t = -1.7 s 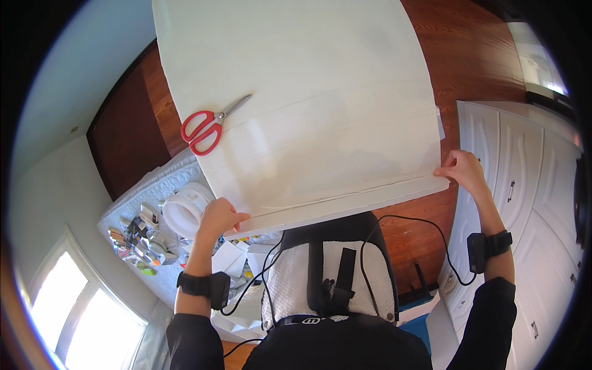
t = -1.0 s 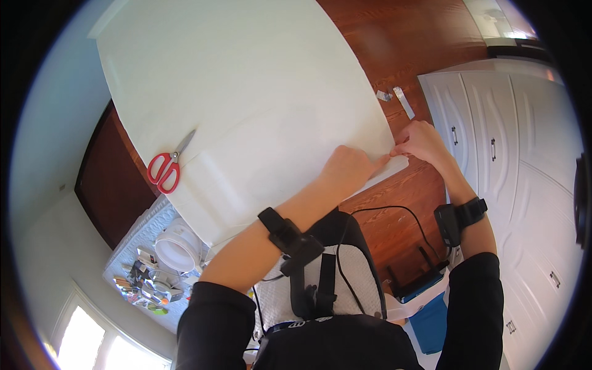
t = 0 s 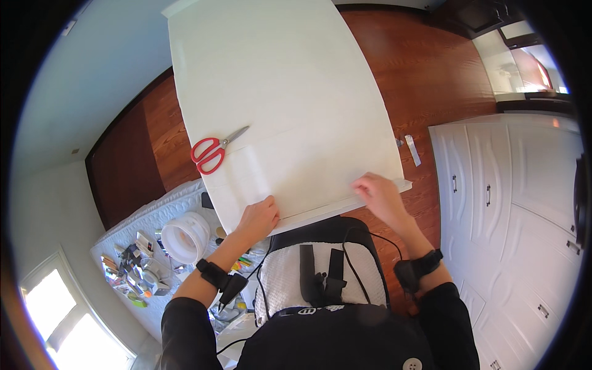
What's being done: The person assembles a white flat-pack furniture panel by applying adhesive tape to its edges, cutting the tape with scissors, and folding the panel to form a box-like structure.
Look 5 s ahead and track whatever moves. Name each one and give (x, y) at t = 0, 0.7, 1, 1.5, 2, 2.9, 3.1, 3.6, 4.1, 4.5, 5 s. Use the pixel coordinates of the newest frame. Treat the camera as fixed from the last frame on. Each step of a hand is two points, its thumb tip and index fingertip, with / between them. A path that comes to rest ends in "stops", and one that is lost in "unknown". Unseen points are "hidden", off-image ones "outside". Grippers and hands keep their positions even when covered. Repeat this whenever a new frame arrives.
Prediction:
long thin strip of tape backing: hidden hidden hidden hidden hidden (405, 161) (421, 165) (451, 174) (436, 185) (411, 199) (441, 166)
left hand: (276, 216)/(275, 215) (315, 204)/(313, 206) (309, 199)/(311, 197) (280, 215)/(279, 215) (260, 208)/(257, 206) (280, 207)/(283, 205) (283, 210)/(285, 206) (301, 206)/(292, 210) (374, 188)/(350, 191) (324, 204)/(303, 209) (360, 189)/(349, 191)
right hand: (358, 188)/(356, 185) (329, 199)/(329, 199) (328, 200)/(329, 202) (325, 201)/(326, 201) (286, 209)/(286, 207) (416, 160)/(408, 154) (523, 189)/(524, 179) (474, 167)/(472, 161) (441, 179)/(441, 182) (447, 176)/(445, 172) (437, 188)/(443, 178)

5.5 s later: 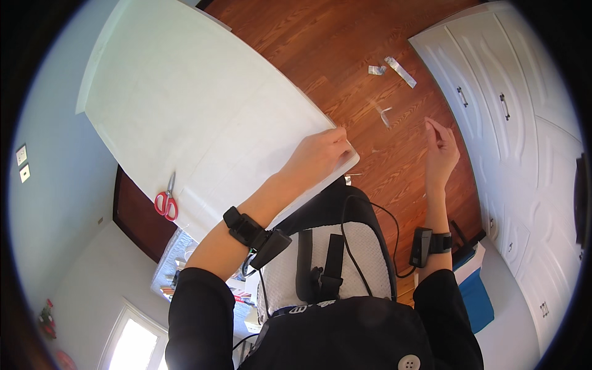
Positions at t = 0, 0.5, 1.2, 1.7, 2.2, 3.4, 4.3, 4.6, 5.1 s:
left hand: (340, 156)/(349, 151) (339, 157)/(343, 152) (337, 147)/(333, 148) (333, 163)/(316, 172) (307, 179)/(291, 203) (308, 210)/(302, 187) (272, 230)/(253, 212) (243, 254)/(228, 251) (190, 211)/(184, 206)
right hand: (427, 127)/(430, 118) (372, 139)/(369, 132) (353, 141)/(359, 140) (348, 150)/(363, 134) (348, 150)/(364, 142) (372, 169)/(351, 156) (351, 177)/(333, 150) (329, 196)/(302, 179) (343, 179)/(326, 157)

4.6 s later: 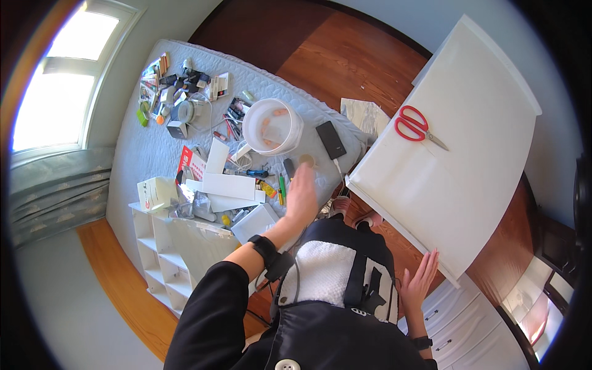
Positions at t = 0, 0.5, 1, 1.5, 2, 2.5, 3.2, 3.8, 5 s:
red-handled scissors: (421, 130) (421, 130) (408, 133) (395, 179) (382, 182) (396, 192) (397, 201) (410, 208) (406, 206)
left hand: (313, 189)/(313, 169) (388, 140)/(393, 133) (389, 139)/(388, 127) (368, 172)/(385, 168) (358, 170)/(373, 165) (370, 178)/(390, 175) (374, 187)/(388, 185) (389, 194)/(403, 193) (383, 191)/(395, 191)
right hand: (410, 270)/(431, 253) (424, 275)/(446, 265) (453, 287)/(464, 283) (453, 229)/(454, 219) (449, 230)/(451, 220) (450, 234)/(453, 223) (451, 235)/(454, 225) stops

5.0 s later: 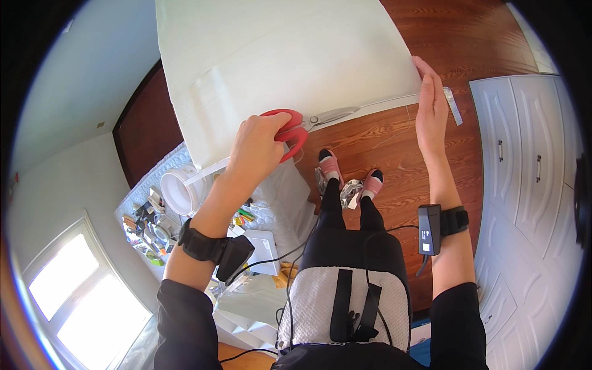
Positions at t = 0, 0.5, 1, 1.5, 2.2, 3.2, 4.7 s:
red-handled scissors: (305, 124) (312, 123) (321, 156) (210, 177) (246, 159) (267, 156) (289, 140)
left hand: (273, 141)/(289, 122) (288, 138)/(299, 120) (298, 163)/(309, 142) (202, 196)/(199, 168) (231, 176)/(230, 157) (244, 172)/(253, 146) (264, 154)/(276, 132)
right hand: (427, 78)/(415, 62) (431, 78)/(419, 62) (430, 78)/(429, 60) (376, 148)/(369, 120) (429, 67)/(425, 48) (430, 70)/(426, 53) unknown

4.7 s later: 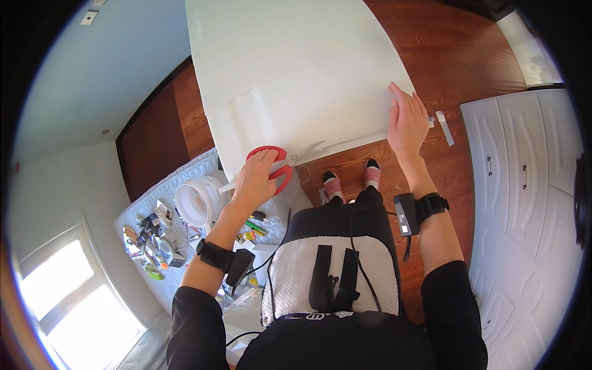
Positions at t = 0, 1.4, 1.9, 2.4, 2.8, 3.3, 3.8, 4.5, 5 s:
red-handled scissors: (288, 161) (320, 150) (318, 152) (330, 144) (328, 146) (326, 143) (339, 134) (338, 132) (338, 126)
left hand: (267, 172)/(278, 154) (301, 161)/(310, 144) (301, 162)/(309, 146) (310, 151)/(317, 142) (307, 156)/(317, 139) (304, 151)/(312, 143) (319, 139)/(325, 133) (319, 139)/(327, 130) (321, 130)/(327, 120)

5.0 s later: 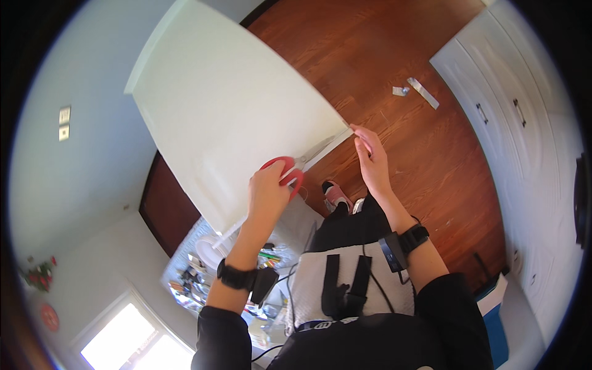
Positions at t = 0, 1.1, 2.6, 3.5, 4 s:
left hand: (283, 179)/(286, 166) (280, 182)/(283, 169) (278, 191)/(285, 169) (272, 194)/(280, 164) (279, 187)/(284, 167)
right hand: (358, 139)/(353, 128) (345, 167)/(343, 139) (347, 162)/(346, 139) (391, 131)/(384, 137) (396, 127)/(401, 159)

